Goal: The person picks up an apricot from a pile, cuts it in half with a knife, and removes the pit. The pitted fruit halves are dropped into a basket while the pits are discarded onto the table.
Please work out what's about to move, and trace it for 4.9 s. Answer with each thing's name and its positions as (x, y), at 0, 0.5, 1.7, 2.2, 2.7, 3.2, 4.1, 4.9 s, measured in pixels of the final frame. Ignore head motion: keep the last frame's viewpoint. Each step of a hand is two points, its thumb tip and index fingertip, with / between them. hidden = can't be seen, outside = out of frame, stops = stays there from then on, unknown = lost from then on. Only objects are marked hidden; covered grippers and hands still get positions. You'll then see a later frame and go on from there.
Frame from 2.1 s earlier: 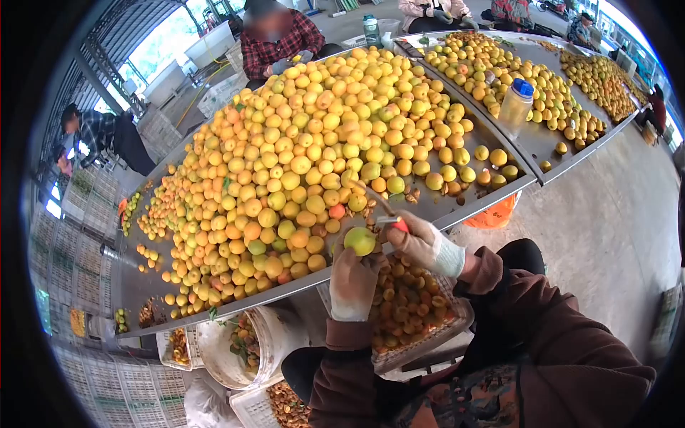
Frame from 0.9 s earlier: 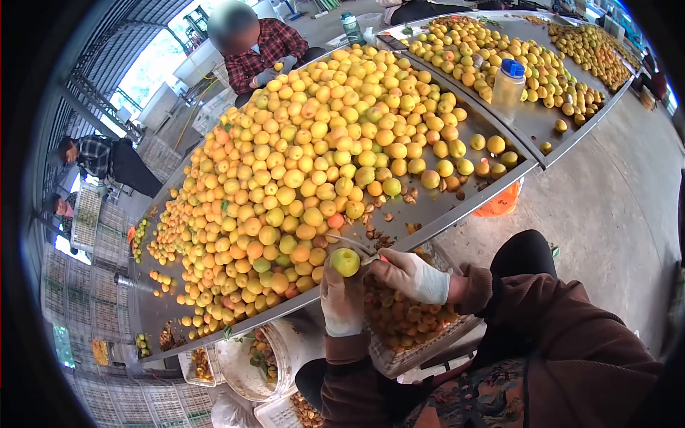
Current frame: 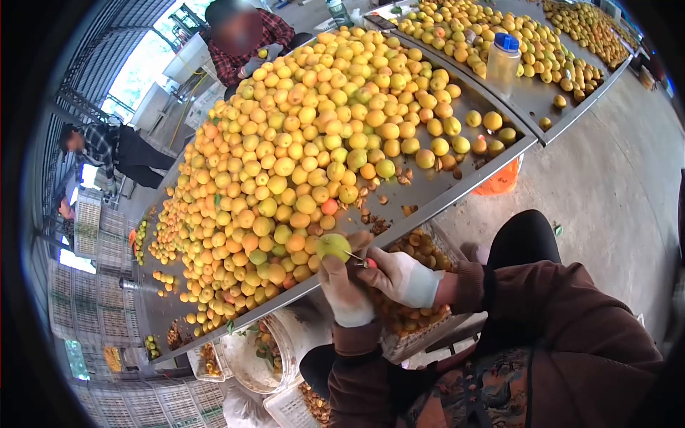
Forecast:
curved knife with red handle: (364, 260) (361, 259) (354, 262) (362, 266) (362, 273) (359, 274) (333, 233) (351, 261)
green-yellow apricot: (334, 249) (334, 250) (324, 252) (329, 271) (328, 280) (329, 282) (328, 253) hidden
left hand: (325, 259)/(342, 236) (316, 261)/(339, 235) (311, 255)/(327, 241) (344, 275)/(287, 246) (331, 285)/(276, 256) (330, 285)/(274, 259) (336, 257)/(336, 248) (348, 258)/(367, 250)
right hand: (360, 274)/(360, 257) (358, 268)/(359, 252) (349, 273)/(350, 263) (361, 280)/(362, 272) (361, 287)/(364, 282) (359, 287)/(364, 284) (334, 253)/(342, 243) (355, 265)/(364, 260)

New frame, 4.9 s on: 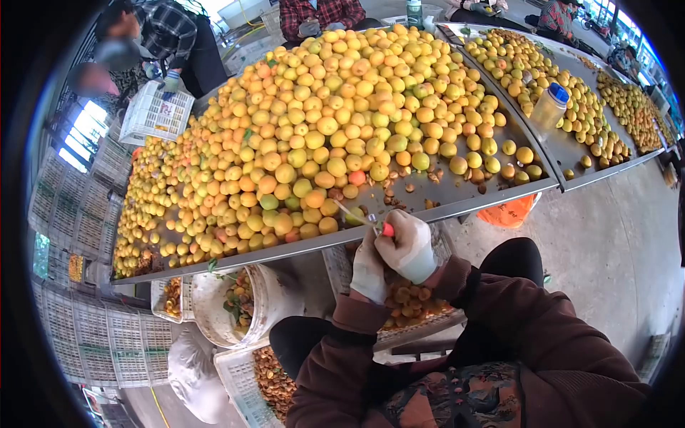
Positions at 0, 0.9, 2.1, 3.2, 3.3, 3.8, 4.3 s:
curved knife with red handle: (378, 226) (373, 284) (414, 188) (416, 179) (425, 169) (375, 255) (351, 170)
green-yellow apricot: hidden hidden hidden (385, 263) (380, 257) (375, 250) hidden
left hand: (370, 226)/(389, 225) (372, 266)/(394, 255) (361, 239)/(383, 237) (392, 243)/(381, 222) (373, 240)/(375, 221) (360, 232)/(378, 226) (377, 235)/(380, 228)
right hand: (382, 230)/(391, 228) (374, 281)/(377, 272) (402, 193)/(388, 199) (391, 181)/(400, 203) (401, 165)/(406, 192) (374, 262)/(380, 239) (354, 177)/(359, 165)

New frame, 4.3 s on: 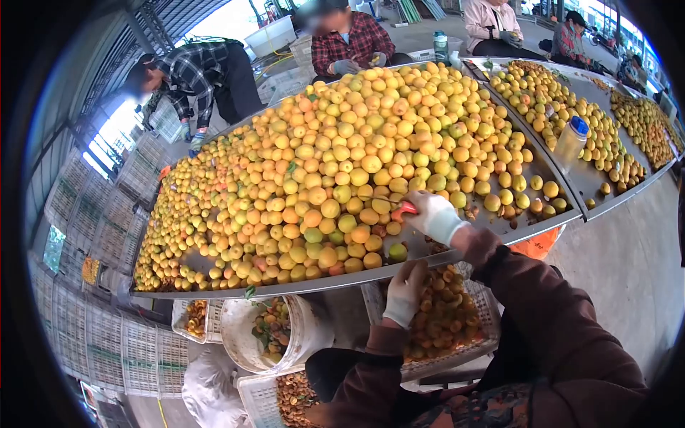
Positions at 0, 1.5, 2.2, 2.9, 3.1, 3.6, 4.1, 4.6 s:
curved knife with red handle: (400, 209) (445, 249) (436, 254) (431, 256) (429, 260) (429, 252) (426, 250) (420, 257)
yellow apricot: hidden (422, 258) (420, 259) (412, 248) (415, 250) (416, 238) (411, 236) (410, 244)
left hand: (423, 269)/(424, 263) (429, 271)/(420, 242) (430, 269)/(420, 246) (412, 256)/(403, 231) (409, 255)/(408, 235) (419, 239)/(409, 224) (421, 240)/(401, 220) (399, 239)/(413, 235)
right hand: (404, 215)/(408, 203) (448, 260)/(440, 252) (437, 260)/(434, 258) (433, 267)/(434, 259) (429, 273)/(432, 263) (426, 263)/(431, 251) (425, 262)/(431, 256) (420, 270)/(428, 261)

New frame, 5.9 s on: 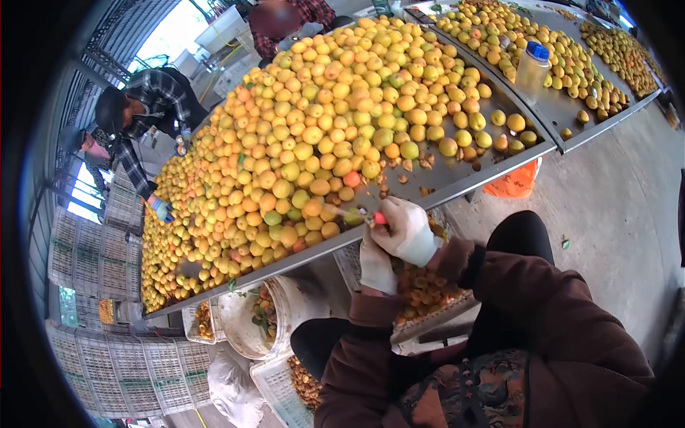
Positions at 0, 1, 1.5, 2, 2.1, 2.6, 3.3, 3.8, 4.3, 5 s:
curved knife with red handle: (370, 217) (386, 189) (402, 188) (374, 238) (379, 212) (377, 239) (424, 142) (385, 212) (388, 222) (377, 223)
yellow apricot: (447, 147) (447, 147) (447, 147) (447, 147) (447, 147) (447, 147) (419, 166) (362, 215) (365, 219) (352, 211)
left hand: (372, 224)/(383, 215) (353, 227)/(381, 228) (368, 222)/(393, 215) (380, 217)/(396, 212) (375, 210)/(393, 210) (362, 211)/(385, 204) (395, 213)/(397, 201) (349, 220)/(364, 201) (354, 222)/(362, 205) (338, 211)/(345, 195)
right hand: (374, 225)/(383, 216) (375, 197)/(380, 203) (375, 184)/(376, 190) (364, 234)/(366, 230) (361, 212)/(366, 214) (380, 238)/(380, 223) (419, 165)/(423, 156) (389, 224)/(390, 219) (390, 238)/(398, 226) (380, 238)/(387, 225)

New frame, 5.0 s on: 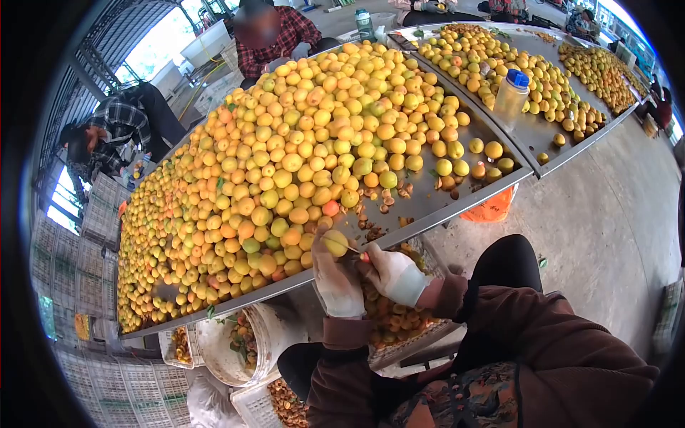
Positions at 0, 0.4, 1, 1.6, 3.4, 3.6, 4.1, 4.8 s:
curved knife with red handle: (359, 254) (361, 251) (356, 256) (362, 235) (366, 272) (377, 254) (405, 215) (460, 155)
yellow apricot: (334, 243) (342, 243) (340, 247) hidden hidden hidden (368, 267) hidden
yellow apricot: (443, 167) (443, 167) (443, 167) (443, 167) (443, 167) (443, 167) (443, 167) (422, 186)
left hand: (321, 243)/(326, 227) (330, 242)/(344, 231) (323, 246)/(346, 239) (347, 244)/(360, 234) (378, 261)/(383, 245) (399, 275)/(389, 252) (354, 249)/(379, 255) (389, 285)/(388, 282)
right hand: (362, 269)/(368, 256) (363, 266)/(369, 252) (358, 270)/(368, 258) (361, 245)/(373, 240) (352, 265)/(352, 263) (360, 256)/(366, 263) (387, 212)/(388, 230) (454, 163)/(461, 158)

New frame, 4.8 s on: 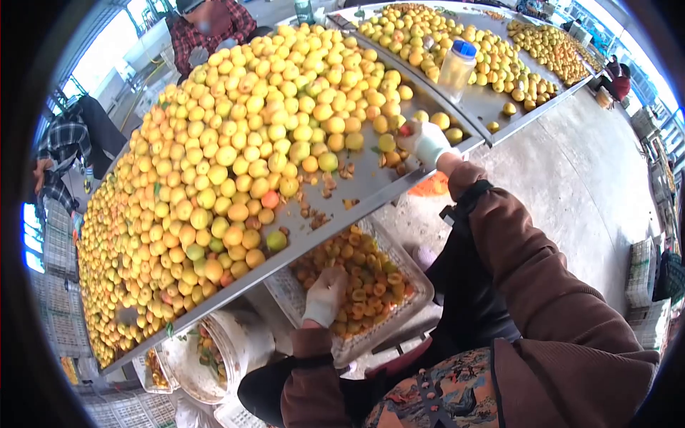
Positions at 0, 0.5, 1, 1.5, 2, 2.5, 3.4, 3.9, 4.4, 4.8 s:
curved knife with red handle: (404, 128) (341, 156) (317, 207) (316, 227) (315, 229) (307, 240) (302, 240) (300, 239) (298, 250) (309, 209)
yellow apricot: (362, 166) (339, 187) (305, 240) (300, 238) (297, 242) (282, 236) (282, 231) (280, 232) (280, 242) hidden
left hand: (342, 274)/(341, 271) (323, 248)/(337, 238) (296, 246)/(308, 233) (291, 248)/(300, 224) (304, 249)/(290, 230) (279, 247)/(279, 223) (273, 234)/(289, 221) (269, 238)/(274, 220) (255, 246)/(292, 227) (308, 240)/(311, 230)
right hand: (398, 137)/(405, 131) (336, 171)/(336, 176) (314, 222)/(311, 219) (315, 239)/(316, 240) (312, 237)/(317, 238) (309, 252)/(307, 239) (303, 253)/(303, 232) (300, 257)/(307, 244) (306, 262)/(311, 243) (305, 222)/(315, 223)

